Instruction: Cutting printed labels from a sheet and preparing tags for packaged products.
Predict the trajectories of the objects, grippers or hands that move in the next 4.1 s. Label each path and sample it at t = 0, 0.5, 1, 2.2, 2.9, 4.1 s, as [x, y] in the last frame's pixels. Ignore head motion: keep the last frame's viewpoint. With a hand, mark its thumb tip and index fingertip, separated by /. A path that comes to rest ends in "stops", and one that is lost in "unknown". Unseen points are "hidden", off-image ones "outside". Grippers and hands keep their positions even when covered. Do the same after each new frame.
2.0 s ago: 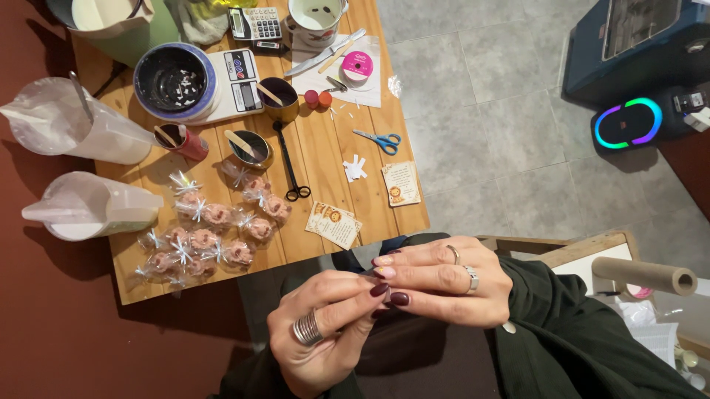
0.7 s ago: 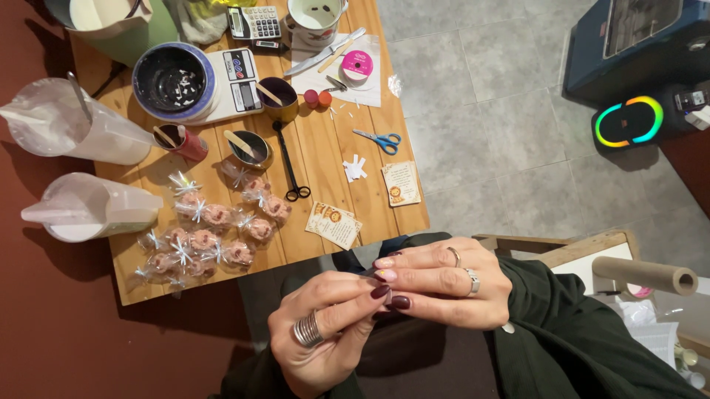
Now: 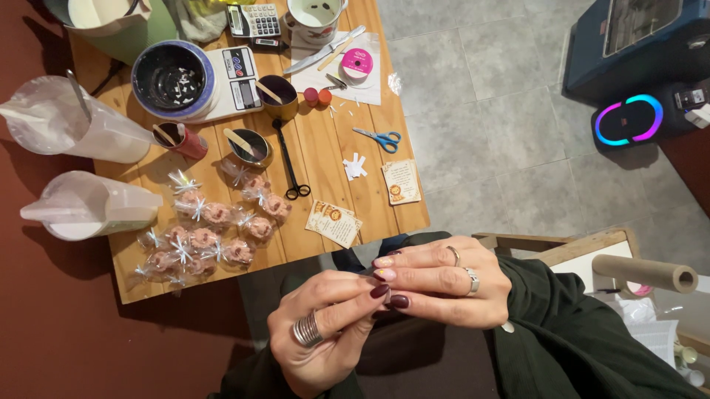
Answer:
small white adhesive tape strip: [388, 297] [385, 294] [387, 288] [414, 296] stops
left hand: [379, 301]/[376, 291] [378, 297]/[373, 290] [379, 291]/[362, 282] [385, 301]/[391, 292] stops
right hand: [401, 298]/[399, 290] [400, 297]/[394, 289] [399, 284]/[399, 282] [413, 292]/[417, 283] stops

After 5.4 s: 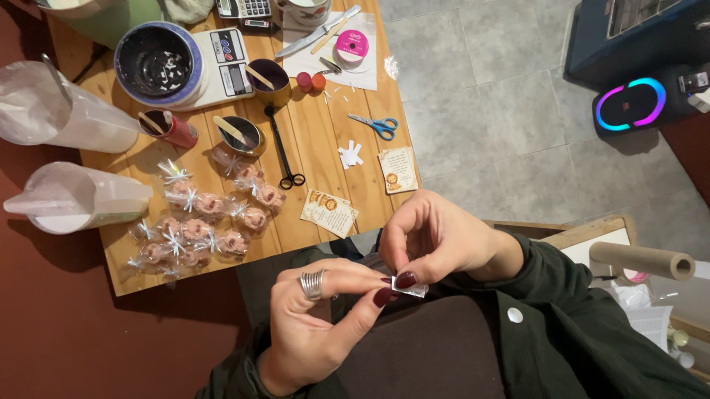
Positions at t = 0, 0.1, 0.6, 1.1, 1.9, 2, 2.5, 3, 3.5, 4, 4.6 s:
small white adhesive tape strip: [409, 288] [409, 288] [393, 272] [394, 277] [396, 264] [396, 263] [393, 261] [391, 258] [391, 258] [391, 258] hidden
left hand: [381, 292]/[381, 287] [381, 292]/[382, 287] [388, 290]/[382, 277] [388, 280]/[381, 272] [380, 266]/[383, 260] [377, 265]/[382, 256] [374, 264]/[379, 254] stops
right hand: [404, 283]/[408, 274] [404, 283]/[408, 274] [400, 274]/[406, 264] [395, 270]/[412, 262] [406, 262]/[398, 253] [404, 262]/[398, 250] [402, 257]/[397, 246] [401, 254]/[397, 243] [403, 254]/[397, 243] [401, 256]/[397, 245] [400, 251]/[397, 243]

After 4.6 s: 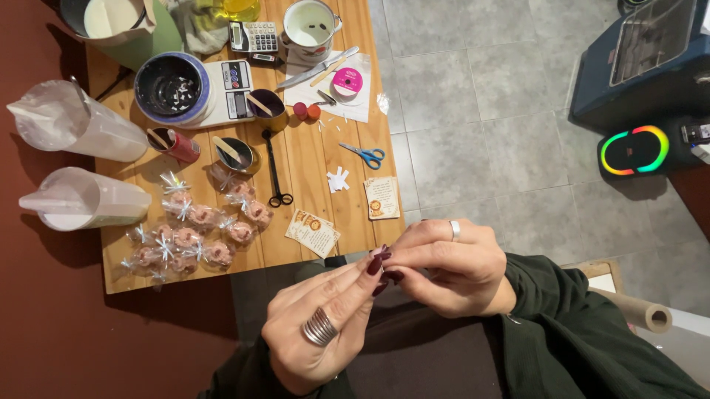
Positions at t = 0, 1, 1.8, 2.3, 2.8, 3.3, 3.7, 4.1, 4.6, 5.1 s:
left hand: [367, 281]/[373, 263] [391, 311]/[381, 298] [391, 307]/[381, 293] [389, 307]/[379, 294] [387, 306]/[378, 293] [386, 304]/[376, 294] [384, 306]/[377, 290] [384, 305]/[377, 292] [384, 305]/[377, 289] [381, 301]/[376, 285]
right hand: [395, 265]/[392, 256] [390, 304]/[401, 293] [400, 304]/[402, 296] [397, 302]/[397, 293] stops

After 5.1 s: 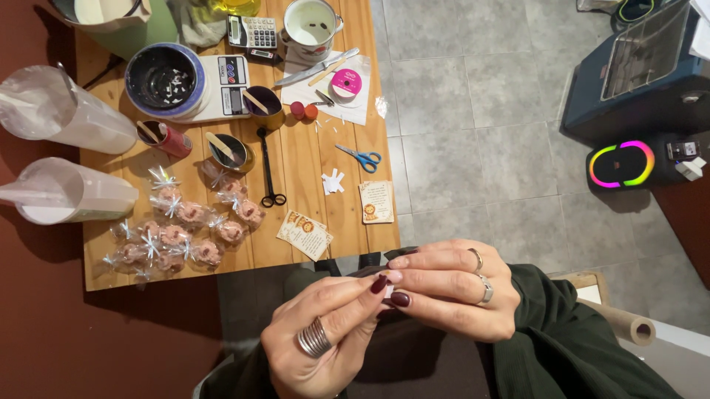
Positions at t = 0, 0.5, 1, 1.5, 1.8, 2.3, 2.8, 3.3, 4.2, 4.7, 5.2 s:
small white adhesive tape strip: [388, 292] [386, 293] [395, 287] [405, 296] [405, 296] [404, 298] stops
left hand: [383, 299]/[380, 283] [379, 294]/[366, 292] [376, 290]/[374, 282] [380, 297]/[381, 291] [379, 295]/[381, 290] [379, 298]/[378, 295] stops
right hand: [401, 300]/[400, 289] [390, 289]/[392, 275] [398, 273]/[391, 269] [398, 282]/[391, 278] [400, 283]/[392, 278] [397, 283]/[390, 283] [396, 287]/[388, 283] stops

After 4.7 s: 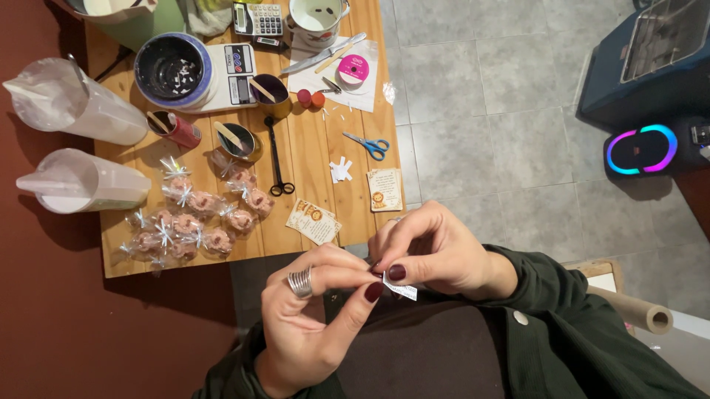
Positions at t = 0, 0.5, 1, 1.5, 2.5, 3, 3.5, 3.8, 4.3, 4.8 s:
small white adhesive tape strip: [399, 289] [399, 290] [401, 289] [399, 289] [397, 288] [404, 289] [404, 289] [404, 290] [398, 288] [373, 256]
left hand: [375, 286]/[374, 282] [373, 286]/[371, 283] [374, 288]/[373, 282] [373, 287]/[372, 281] [369, 289]/[372, 283] [375, 289]/[376, 287] [376, 290]/[376, 288] [377, 290]/[377, 288] [373, 285]/[372, 284] [361, 258]/[348, 255]
right hand: [395, 277]/[386, 274] [395, 277]/[387, 274] [394, 276]/[388, 273] [394, 276]/[388, 273] [392, 276]/[385, 272] [397, 278]/[390, 271] [397, 278]/[390, 272] [396, 279]/[390, 274] [394, 276]/[388, 272] [390, 261]/[387, 248]

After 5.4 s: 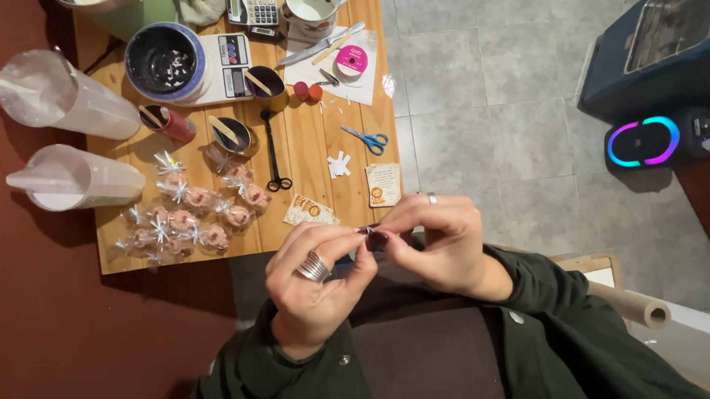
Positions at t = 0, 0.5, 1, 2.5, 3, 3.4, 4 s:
small white adhesive tape strip: [372, 233] [411, 195] [394, 209] [357, 188] [365, 191] [339, 232] [340, 237]
printed label card with white back: [311, 213] [311, 213] [311, 213] [311, 213] [291, 216] [269, 210] [290, 204]
left hand: [365, 236]/[358, 234] [322, 181]/[320, 182] [339, 202]/[338, 203] [307, 242]/[296, 229] [303, 235]/[300, 222] [299, 221]/[302, 211] [327, 229]/[322, 207]
right hand: [388, 237]/[385, 230] [429, 187]/[425, 191] [410, 198]/[409, 204] [376, 188]/[376, 190] [386, 191]/[385, 192] [359, 222]/[357, 224] [358, 224]/[357, 224]

